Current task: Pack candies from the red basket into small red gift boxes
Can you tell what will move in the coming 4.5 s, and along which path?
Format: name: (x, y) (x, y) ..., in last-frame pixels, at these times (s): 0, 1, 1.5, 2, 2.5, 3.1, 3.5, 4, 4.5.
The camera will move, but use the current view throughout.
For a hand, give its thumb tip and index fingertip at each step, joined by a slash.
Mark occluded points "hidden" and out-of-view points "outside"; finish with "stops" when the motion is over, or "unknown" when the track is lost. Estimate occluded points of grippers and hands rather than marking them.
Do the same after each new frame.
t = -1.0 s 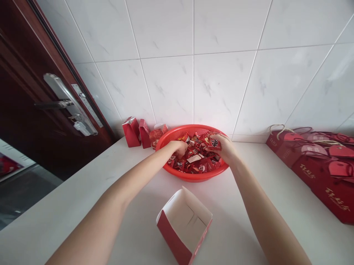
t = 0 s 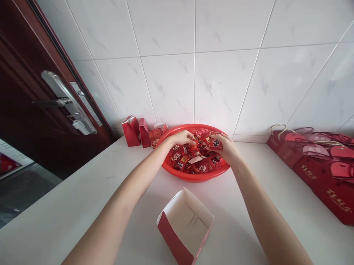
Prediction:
left hand: (197, 146)/(195, 145) (209, 139)/(204, 141) (186, 149)/(190, 150) (193, 147)/(194, 149) (190, 155)/(197, 151) (189, 150)/(192, 152) (195, 155)/(201, 150) (194, 147)/(192, 151) (192, 153)/(198, 148)
right hand: (210, 135)/(212, 136) (203, 142)/(208, 140) (208, 138)/(214, 138) stops

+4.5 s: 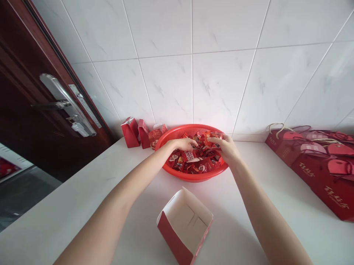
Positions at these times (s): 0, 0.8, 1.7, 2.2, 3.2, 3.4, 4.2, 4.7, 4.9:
handful of red wrapped candies: (215, 138) (218, 129) (220, 131) (220, 132) (222, 132) (223, 134) (226, 130) stops
red candy with white label: (190, 155) (195, 127) (196, 132) (198, 135) (198, 134) (199, 136) (197, 131) stops
left hand: (191, 153)/(198, 148) (191, 126)/(188, 119) (191, 131)/(188, 124) (192, 130)/(191, 129) (195, 135)/(193, 129) (197, 135)/(195, 129) (191, 138)/(197, 138) (186, 138)/(199, 137) (191, 142)/(195, 125)
right hand: (207, 138)/(211, 137) (207, 127)/(209, 128) (205, 132)/(208, 127) (205, 131)/(207, 128) (207, 131)/(210, 131) (209, 133)/(211, 132) (213, 128)/(213, 128) stops

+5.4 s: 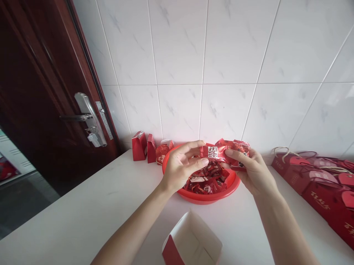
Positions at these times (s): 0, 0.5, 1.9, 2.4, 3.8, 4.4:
handful of red wrapped candies: (236, 153) (234, 154) (231, 155) (228, 156) (233, 156) (233, 154)
red candy with white label: (212, 152) (211, 153) (210, 159) (206, 159) (208, 161) (208, 156)
left hand: (210, 160)/(206, 145) (207, 159)/(204, 145) (206, 159)/(213, 160) (201, 154)/(205, 159) (205, 160)/(210, 155) (208, 157)/(208, 149)
right hand: (223, 148)/(225, 148) (221, 151)/(222, 147) (218, 152)/(221, 152) (215, 161)/(220, 156) (220, 163)/(229, 153) (218, 156)/(227, 153)

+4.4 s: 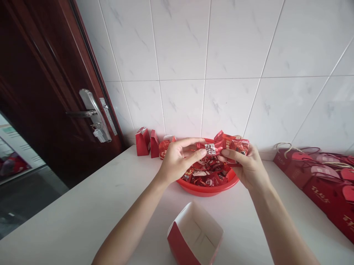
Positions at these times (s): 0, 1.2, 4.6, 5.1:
red gift box with white interior: (195, 236) (195, 236) (214, 231) (213, 231)
handful of red wrapped candies: (235, 147) (241, 157) (225, 205) (223, 192)
red candy with white label: (210, 149) (211, 159) hidden hidden
left hand: (210, 151)/(210, 143) (209, 167)/(206, 157) (207, 257)/(206, 217) unknown
right hand: (220, 150)/(228, 147) (225, 161)/(237, 156) (222, 216)/(224, 216) (207, 211)/(212, 193)

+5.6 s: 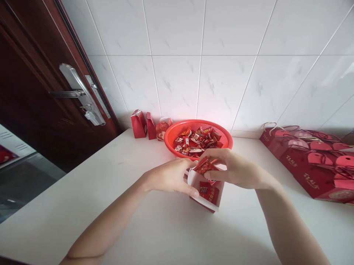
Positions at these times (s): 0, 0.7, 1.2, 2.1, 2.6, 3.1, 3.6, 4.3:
red gift box with white interior: (206, 188) (205, 188) (204, 187) (208, 186) (206, 189) (206, 190) (208, 192) (214, 197)
handful of red wrapped candies: (207, 166) (205, 186) (205, 189) hidden hidden hidden hidden hidden
right hand: (207, 175)/(203, 170) (205, 170)/(206, 174) (222, 177)/(216, 183) (227, 179)/(221, 162) (216, 188)/(218, 182) (216, 189)/(211, 187) (216, 189)/(212, 182) (211, 209)/(208, 181)

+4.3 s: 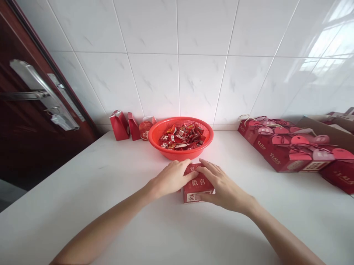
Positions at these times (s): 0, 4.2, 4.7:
right hand: (196, 195)/(192, 171) (212, 201)/(206, 199) (212, 196)/(205, 193)

